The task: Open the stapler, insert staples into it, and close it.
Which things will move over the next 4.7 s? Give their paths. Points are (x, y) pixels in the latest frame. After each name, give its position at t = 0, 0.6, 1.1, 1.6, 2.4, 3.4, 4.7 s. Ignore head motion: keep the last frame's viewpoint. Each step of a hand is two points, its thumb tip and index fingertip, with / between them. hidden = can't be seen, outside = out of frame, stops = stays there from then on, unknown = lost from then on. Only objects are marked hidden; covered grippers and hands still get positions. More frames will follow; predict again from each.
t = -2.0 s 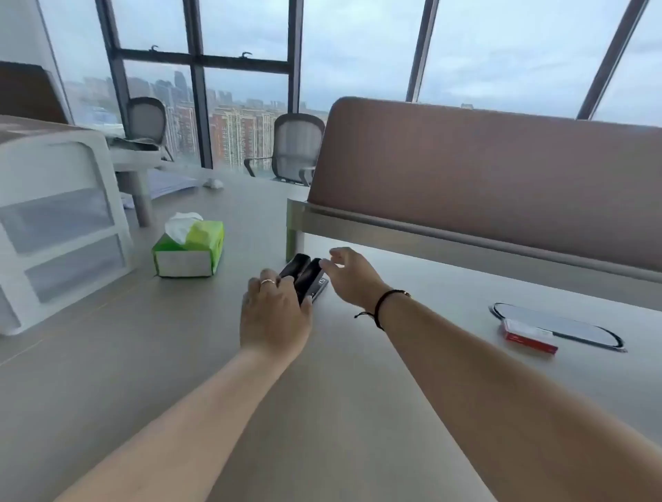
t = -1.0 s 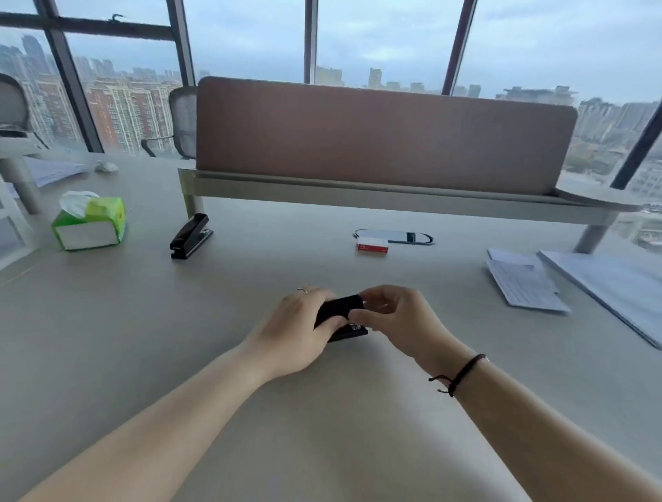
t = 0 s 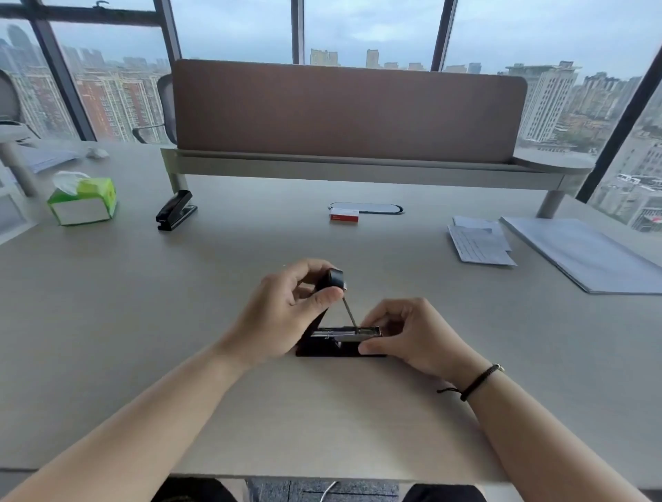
black stapler: (335, 333) (309, 334) stops
red and white staple box: (344, 215) (344, 215) (344, 215) (342, 216) (342, 289) (338, 287) (342, 279)
left hand: (344, 291)/(342, 278) (248, 345)/(250, 324) (297, 245)/(295, 238) (314, 222)/(310, 208) (323, 303)/(326, 276) (308, 292)/(301, 289) (322, 277)/(323, 279)
right hand: (360, 349)/(366, 333) (370, 348)/(374, 334) (359, 244)/(367, 241) (336, 221)/(342, 213) (333, 301)/(333, 281) (341, 303)/(340, 282) (323, 277)/(324, 270)

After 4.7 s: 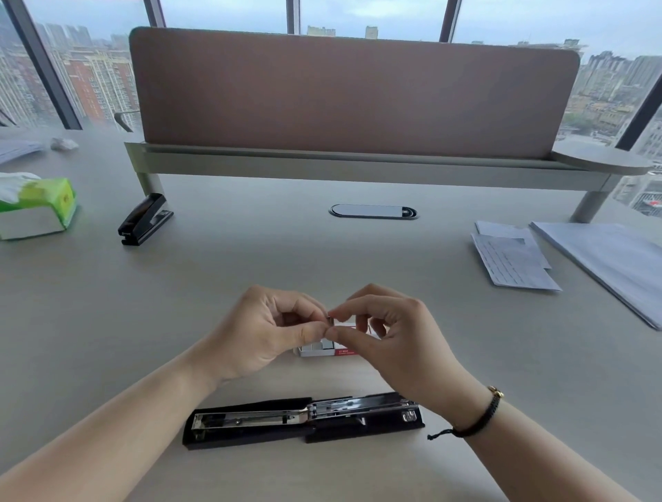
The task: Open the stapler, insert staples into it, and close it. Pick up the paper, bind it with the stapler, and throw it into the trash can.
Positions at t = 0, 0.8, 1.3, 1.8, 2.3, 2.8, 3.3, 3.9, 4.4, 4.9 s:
black stapler: (305, 420) (305, 420) (326, 422) (325, 420) (324, 421) (319, 418) (312, 403) (363, 392) (364, 393) (346, 394)
small strip of staples: (329, 320) (388, 365) (406, 398) (404, 398) (407, 404) hidden hidden hidden hidden hidden
left hand: (325, 332)/(327, 333) (322, 374)/(330, 356) (350, 431)/(349, 398) (352, 429)/(346, 402) (350, 429)/(347, 401) (334, 450)/(350, 393) (272, 443)/(281, 417) (389, 433)/(398, 375) (384, 431)/(387, 396) (407, 398)/(394, 363)
right hand: (327, 334)/(328, 325) (386, 377)/(388, 367) (403, 410)/(403, 401) (403, 413)/(401, 402) (407, 424)/(406, 409) (400, 419)/(409, 419) (399, 424)/(398, 381) (393, 430)/(397, 363) (400, 389)/(394, 391) (412, 369)/(406, 368)

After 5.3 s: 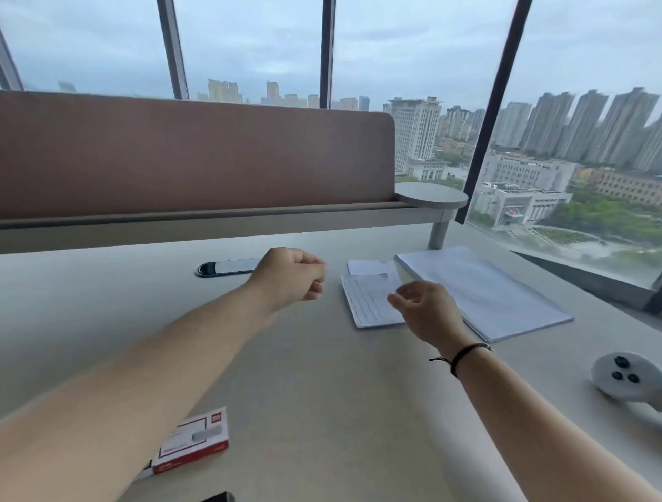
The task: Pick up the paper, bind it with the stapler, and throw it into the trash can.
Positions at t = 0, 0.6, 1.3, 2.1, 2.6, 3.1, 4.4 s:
black stapler: (219, 498) (219, 498) (219, 498) (219, 498) (219, 498) (211, 501) outside
small white paper with rows of staples: (372, 300) (380, 288) (391, 271) (246, 433) (255, 493) (345, 481) (312, 490)
left hand: (323, 273)/(324, 277) (358, 296)/(353, 282) (362, 259)/(361, 263) (196, 450)/(213, 438) (167, 427)/(174, 415) (239, 469)/outside (256, 450)/outside
right hand: (391, 297)/(394, 296) (375, 305)/(381, 300) (408, 260)/(411, 263) (311, 474)/(317, 477) (308, 417)/(297, 424) (344, 401)/(339, 404) (311, 413)/(306, 418)

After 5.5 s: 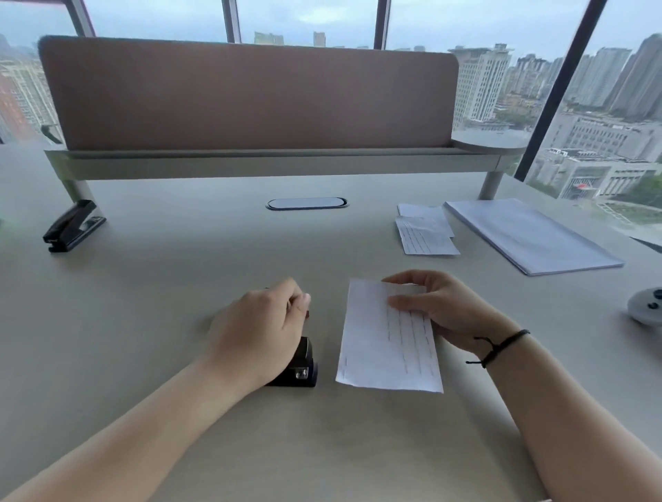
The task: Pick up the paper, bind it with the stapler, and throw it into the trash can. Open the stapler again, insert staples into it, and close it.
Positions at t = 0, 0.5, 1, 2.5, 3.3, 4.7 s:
black stapler: (296, 367) (296, 363) (296, 363) hidden hidden (233, 380)
small white paper with rows of staples: (389, 335) (363, 279) (442, 376) outside outside hidden
left hand: (306, 291)/(296, 306) (329, 297)/(320, 312) (389, 333)/(398, 343) outside outside (236, 377)/(234, 355)
right hand: (390, 305)/(382, 291) (406, 261)/(373, 294) (466, 355)/(466, 388) outside outside (254, 365)/(257, 325)

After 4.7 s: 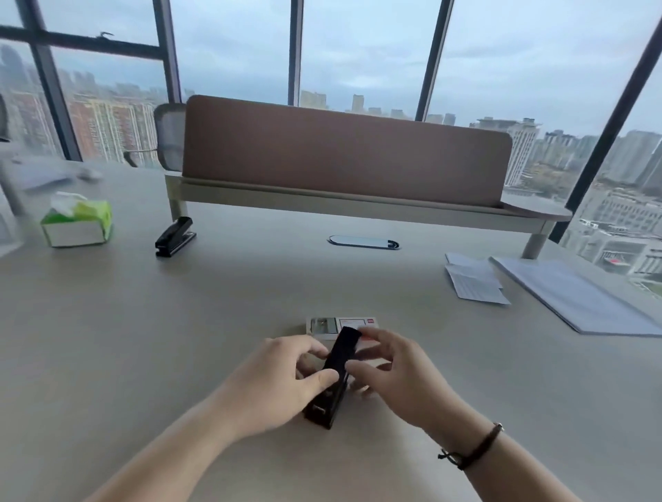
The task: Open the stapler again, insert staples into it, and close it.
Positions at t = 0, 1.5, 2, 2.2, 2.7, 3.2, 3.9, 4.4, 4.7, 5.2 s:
black stapler: (333, 377) (257, 240) stops
black stapler: (175, 237) (175, 237) (177, 228) (175, 230) (197, 234) (300, 301) (362, 384) (309, 406) (308, 409) (312, 414)
left hand: (338, 373)/(333, 357) (240, 226)/(242, 235) (181, 230)/(167, 232) (174, 230)/(166, 240) (191, 232)/(187, 231) (294, 294)/(297, 285) (385, 375)/(380, 357) (257, 420)/(248, 387) (257, 423)/(254, 391) (330, 317)/(323, 321)
right hand: (347, 367)/(349, 335) (257, 230)/(267, 227) (199, 228)/(176, 216) (191, 231)/(172, 224) (204, 235)/(197, 227) (307, 310)/(302, 291) (383, 420)/(383, 365) (379, 419)/(378, 395) (381, 421)/(377, 395) (365, 328)/(369, 329)

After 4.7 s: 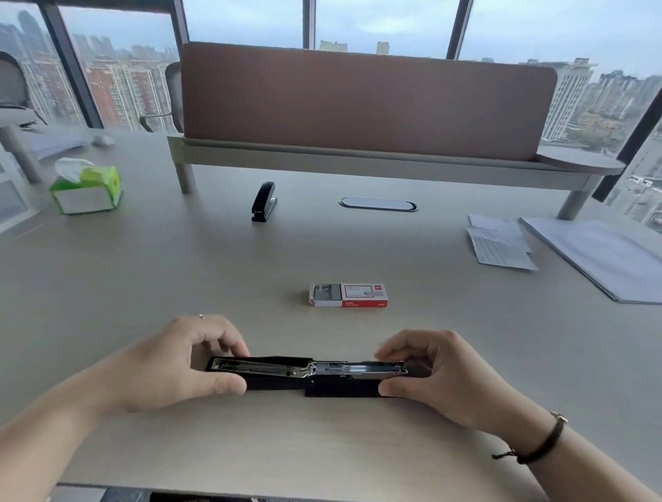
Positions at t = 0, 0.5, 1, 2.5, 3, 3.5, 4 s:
black stapler: (308, 376) (312, 381) (312, 381) (312, 381) (364, 384) (355, 381) (364, 380)
small strip of staples: hidden hidden hidden (405, 342) (401, 365) (402, 368) hidden
left hand: (246, 392)/(249, 358) (335, 284)/(328, 288) (323, 284)/(325, 294) (385, 345)/(388, 336) (392, 378)/(384, 369) (390, 385)/(388, 366) (404, 385)/(413, 372)
right hand: (381, 392)/(378, 365) (370, 296)/(374, 297) (379, 297)/(382, 302) (397, 353)/(402, 342) (393, 380)/(399, 366) (397, 386)/(402, 369) (397, 389)/(403, 370)

